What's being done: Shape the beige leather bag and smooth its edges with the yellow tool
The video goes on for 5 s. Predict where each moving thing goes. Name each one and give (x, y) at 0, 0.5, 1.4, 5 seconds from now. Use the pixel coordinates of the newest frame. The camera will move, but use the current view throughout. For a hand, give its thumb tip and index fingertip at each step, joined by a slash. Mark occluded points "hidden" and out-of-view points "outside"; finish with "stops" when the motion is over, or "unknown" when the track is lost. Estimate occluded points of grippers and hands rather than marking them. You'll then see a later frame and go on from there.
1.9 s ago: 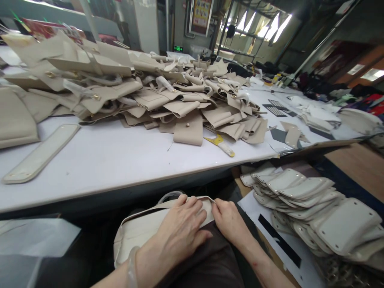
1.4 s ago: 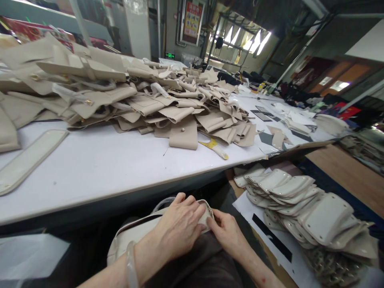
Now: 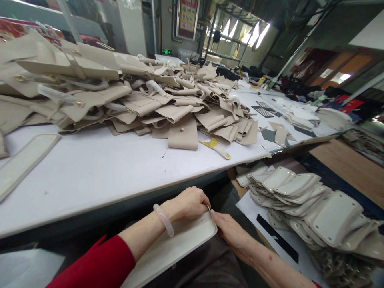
beige leather bag: (168, 250) (158, 249) (171, 245) (147, 271)
left hand: (204, 209)/(212, 213) (172, 219)/(186, 202) (162, 234)/(169, 216) unknown
right hand: (210, 211)/(203, 223) (203, 208)/(196, 212) (181, 214)/(180, 216) (112, 248)/(109, 248)

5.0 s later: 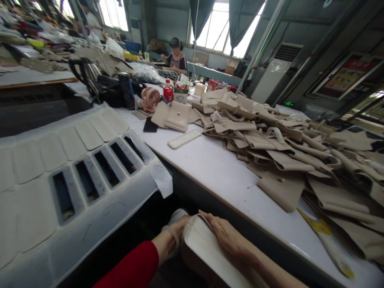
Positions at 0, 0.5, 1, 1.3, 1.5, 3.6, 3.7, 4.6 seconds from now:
beige leather bag: (213, 256) (211, 254) (229, 267) (235, 265) (232, 263) (237, 263) (226, 254) (234, 264)
right hand: (208, 214)/(197, 212) (205, 218)/(197, 222) (239, 247)/(226, 233) (263, 266)/(245, 250) (255, 260)/(240, 252) unknown

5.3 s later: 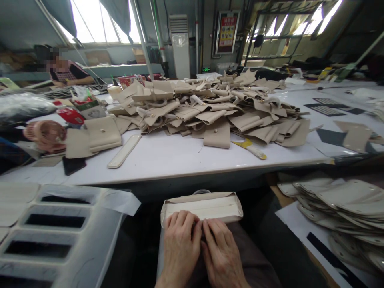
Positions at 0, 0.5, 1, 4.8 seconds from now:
beige leather bag: (202, 209) (201, 211) (202, 212) (211, 203)
left hand: (197, 222)/(199, 227) (157, 227)/(155, 222) (186, 246)/(191, 225) (235, 210)/(248, 218)
right hand: (208, 242)/(203, 224) (189, 247)/(185, 226) (177, 248)/(172, 228) unknown

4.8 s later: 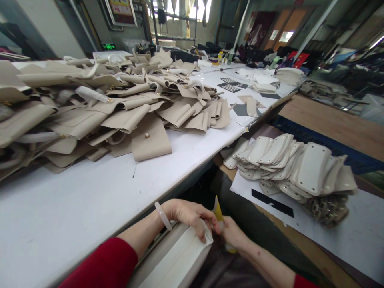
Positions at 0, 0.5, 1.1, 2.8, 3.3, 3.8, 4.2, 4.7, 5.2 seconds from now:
beige leather bag: (173, 260) (177, 258) (174, 257) (177, 269) (181, 271) (176, 278) (176, 279) (181, 271) (183, 267)
yellow edge-smoothing tool: hidden (238, 264) (218, 255) (204, 212) (201, 221) (200, 213) (242, 235) (217, 204) (215, 204)
left hand: (204, 248)/(219, 238) (212, 249)/(220, 233) (211, 245)/(220, 224) (195, 219)/(188, 241) (194, 223)/(184, 245) (196, 223)/(194, 235) (195, 223)/(187, 246) (195, 224)/(191, 204) (194, 223)/(196, 214)

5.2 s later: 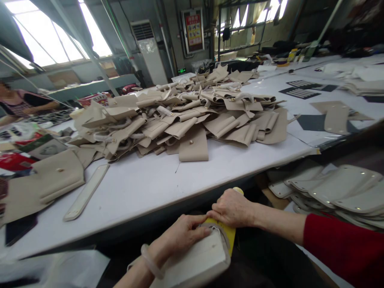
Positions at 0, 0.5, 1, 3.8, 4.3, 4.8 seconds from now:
beige leather bag: (192, 262) (203, 261) (187, 271) hidden hidden (150, 280)
yellow edge-smoothing tool: (229, 220) (234, 229) (237, 250) (129, 247) (131, 248) (137, 256)
left hand: (211, 231)/(216, 225) (215, 232)/(215, 238) (213, 227)/(218, 240) unknown
right hand: (208, 213)/(221, 214) (212, 216)/(223, 220) (215, 230)/(226, 237) (103, 277)/(125, 253) (106, 276)/(128, 255) (114, 271)/(135, 257)

